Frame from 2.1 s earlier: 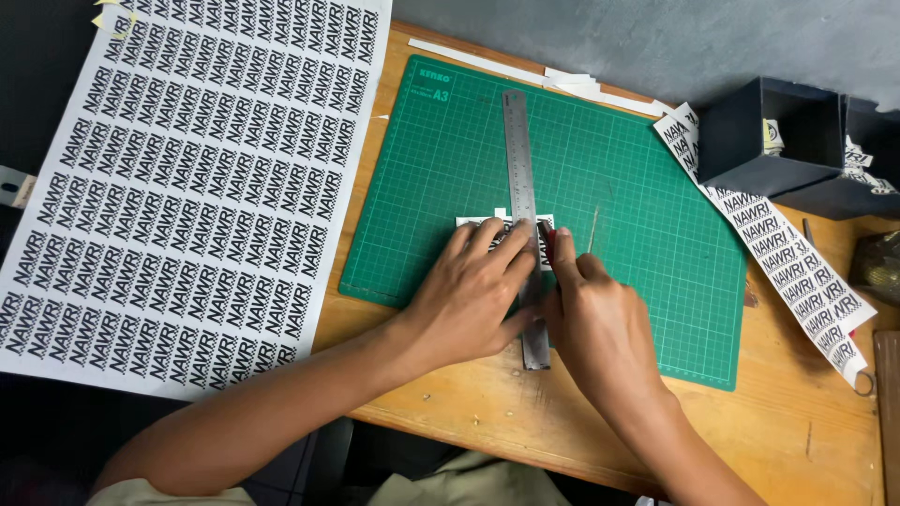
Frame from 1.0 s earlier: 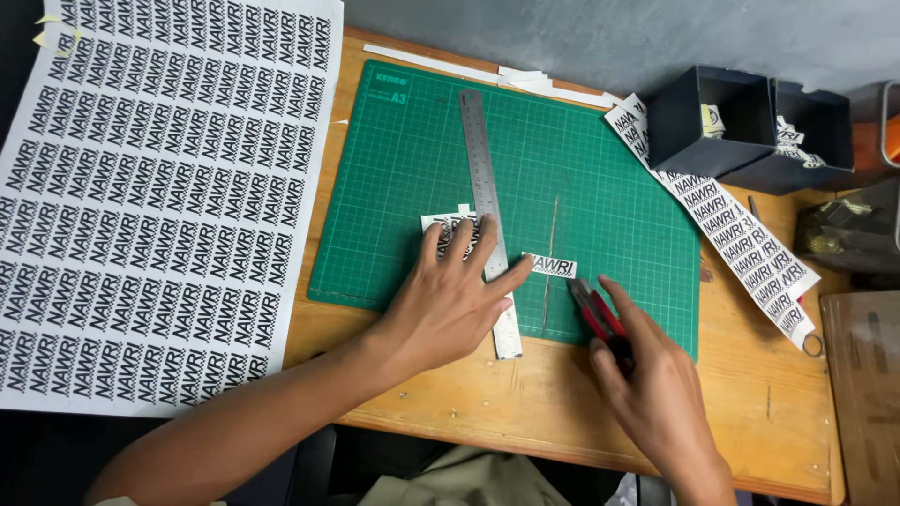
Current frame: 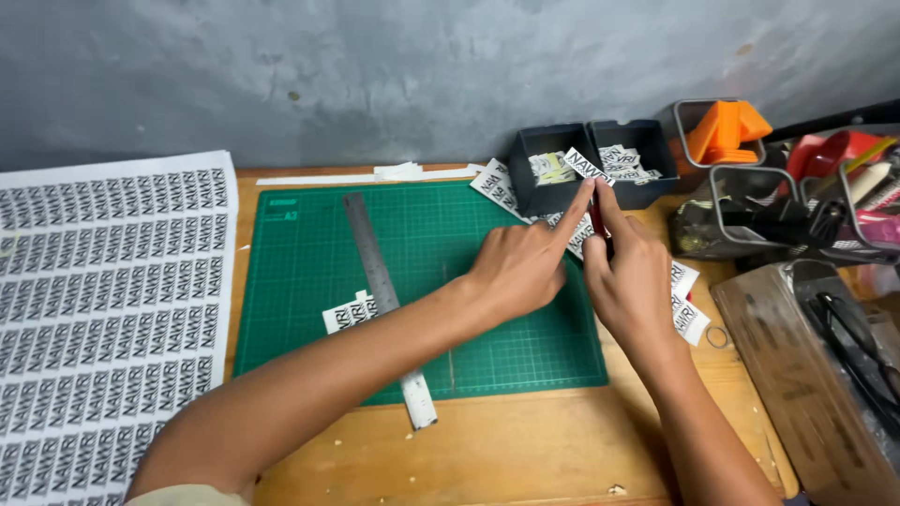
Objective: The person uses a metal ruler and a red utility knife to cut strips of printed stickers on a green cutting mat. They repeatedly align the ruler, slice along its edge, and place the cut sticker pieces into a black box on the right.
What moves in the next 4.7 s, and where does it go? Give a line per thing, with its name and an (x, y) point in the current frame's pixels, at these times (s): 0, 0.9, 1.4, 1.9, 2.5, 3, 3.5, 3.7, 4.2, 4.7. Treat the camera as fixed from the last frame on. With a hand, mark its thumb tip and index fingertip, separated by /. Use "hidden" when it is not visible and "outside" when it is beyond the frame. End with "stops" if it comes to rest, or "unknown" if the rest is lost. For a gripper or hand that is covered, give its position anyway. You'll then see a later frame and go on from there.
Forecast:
metal ruler: (390, 309) (390, 309) (384, 312) (402, 294) stops
red utility knife: (598, 221) (551, 260) (468, 314) (471, 316) (465, 319) stops
short strip of NAWRI stickers: (352, 315) (352, 315) (370, 311) (391, 291) (385, 285) stops
left hand: (556, 265)/(591, 182) (481, 301)/(510, 230) (424, 380)/(374, 307) (426, 345)/(405, 279) (433, 350)/(401, 285) (427, 342)/(402, 282) (428, 348)/(402, 277) stops
right hand: (597, 237)/(596, 183) (557, 286)/(554, 224) (477, 337)/(460, 278) (475, 339)/(460, 280) (472, 342)/(456, 285) stops

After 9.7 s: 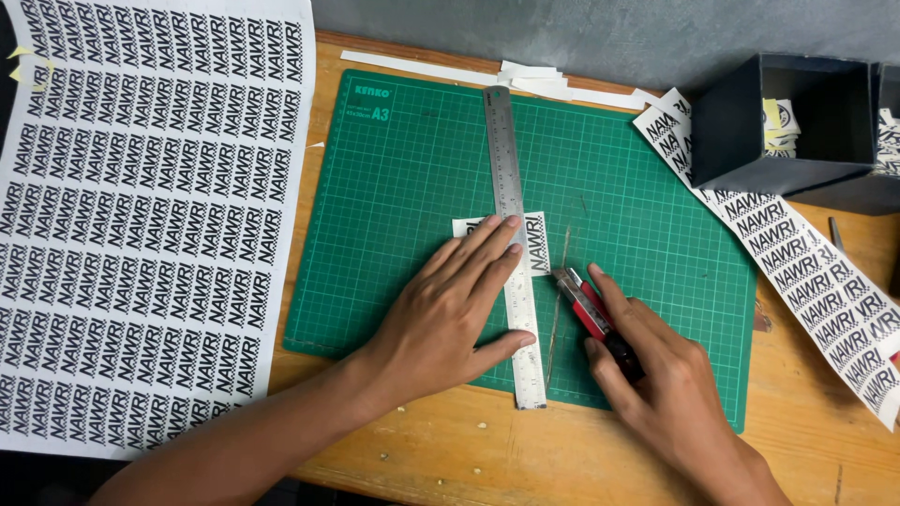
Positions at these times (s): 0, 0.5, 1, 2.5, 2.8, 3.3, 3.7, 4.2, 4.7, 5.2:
red utility knife: (591, 313) (591, 313) (580, 281) (566, 327) (575, 308) (564, 302) (624, 299) outside (880, 250) (598, 284)
short strip of NAWRI stickers: (501, 246) (500, 245) (498, 247) (495, 249) (492, 244) (474, 235) (478, 239) (504, 250) stops
cut NAWRI sticker: hidden hidden hidden (530, 245) (530, 245) (530, 228) (613, 199) outside hidden hidden
left hand: (536, 334)/(523, 249) (537, 335)/(522, 251) (538, 340)/(519, 254) (535, 340)/(520, 259) (527, 338)/(523, 251) (523, 339)/(530, 248) (556, 340)/(616, 235) (815, 292)/outside (799, 300)/outside (541, 312)/(530, 235)
right hand: (591, 346)/(596, 270) (592, 345)/(595, 268) (580, 311)/(586, 238) (571, 358)/(563, 287) (573, 341)/(578, 270) (570, 326)/(542, 256) (636, 322)/(609, 240) outside (885, 275)/outside (602, 315)/(597, 231)

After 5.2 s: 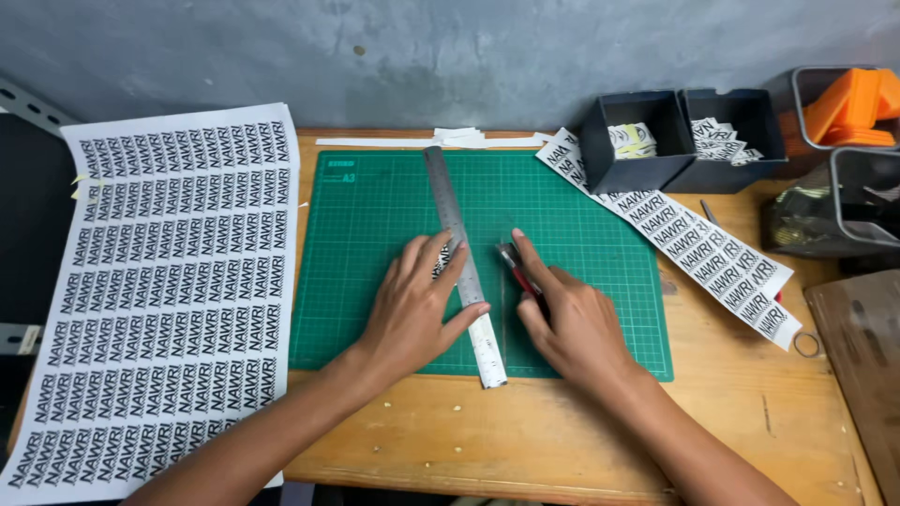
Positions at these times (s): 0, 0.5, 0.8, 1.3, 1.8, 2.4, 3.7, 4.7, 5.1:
metal ruler: (464, 266) (452, 272) (446, 269) stops
red utility knife: (522, 277) (516, 283) (517, 286) (504, 294) stops
left hand: (484, 306)/(465, 248) (469, 318)/(449, 261) (468, 316)/(444, 260) stops
right hand: (528, 300)/(514, 237) (525, 306)/(510, 241) (525, 309)/(510, 245) (515, 315)/(496, 258) stops

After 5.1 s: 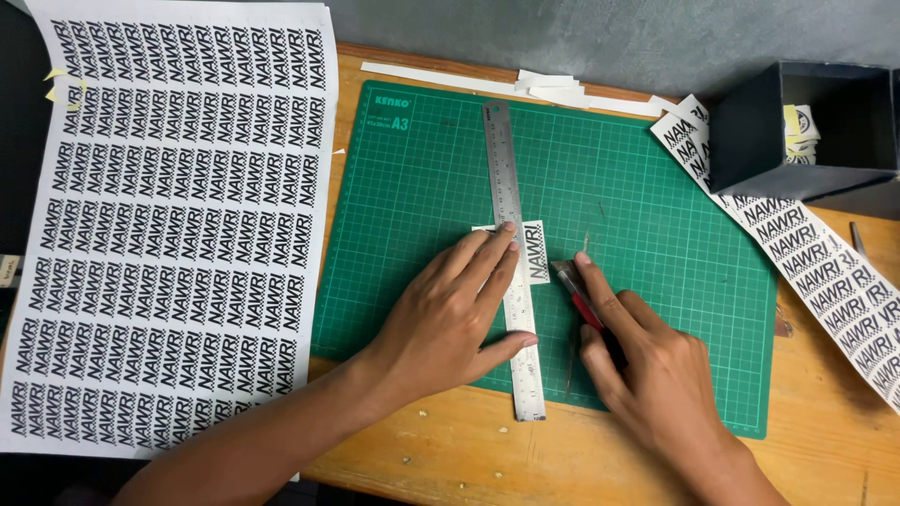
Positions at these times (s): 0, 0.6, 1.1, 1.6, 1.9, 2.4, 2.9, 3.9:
red utility knife: (582, 305) (572, 248) (565, 252) (565, 251) (565, 250) (568, 249) (597, 241) (547, 267)
right hand: (592, 333)/(584, 257) (580, 272)/(575, 204) (572, 269)/(570, 212) (571, 270)/(570, 211) (572, 269)/(570, 212) (574, 269)/(572, 210) (593, 274)/(598, 201) (572, 304)/(545, 240)

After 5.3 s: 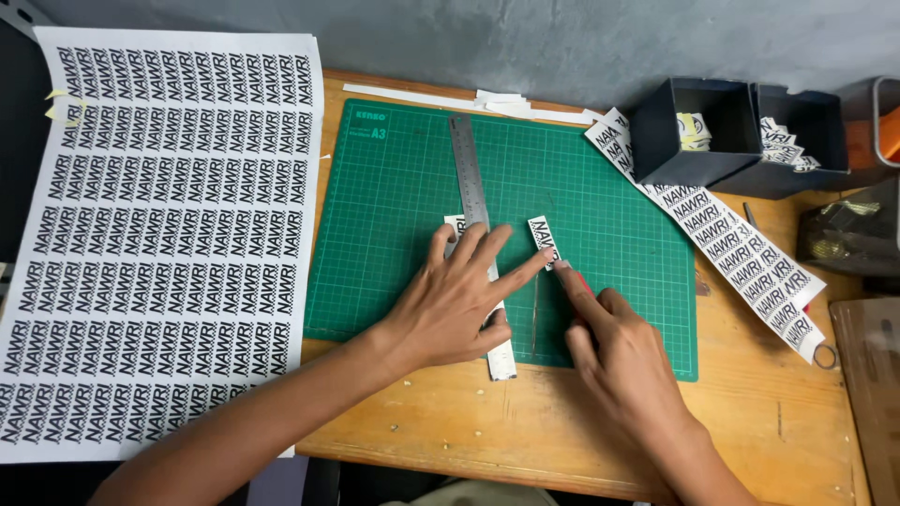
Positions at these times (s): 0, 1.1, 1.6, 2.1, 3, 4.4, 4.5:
red utility knife: (578, 287) (793, 203) (607, 258) (522, 254) (527, 264) stops
short strip of NAWRI stickers: (456, 231) (455, 236) (455, 236) (476, 243) (488, 247) (492, 241) (492, 240)
cut NAWRI sticker: (544, 242) (807, 136) hidden hidden hidden hidden hidden
left hand: (505, 315)/(553, 250) (731, 226)/(791, 143) (564, 270)/(616, 193) (469, 275)/(471, 224) (480, 287)/(497, 242) (507, 286)/(488, 211) (506, 286)/(489, 211)
right hand: (579, 325)/(561, 262) (798, 226)/(807, 161) (606, 280)/(594, 223) (528, 280)/(514, 217) (530, 285)/(527, 225) stops

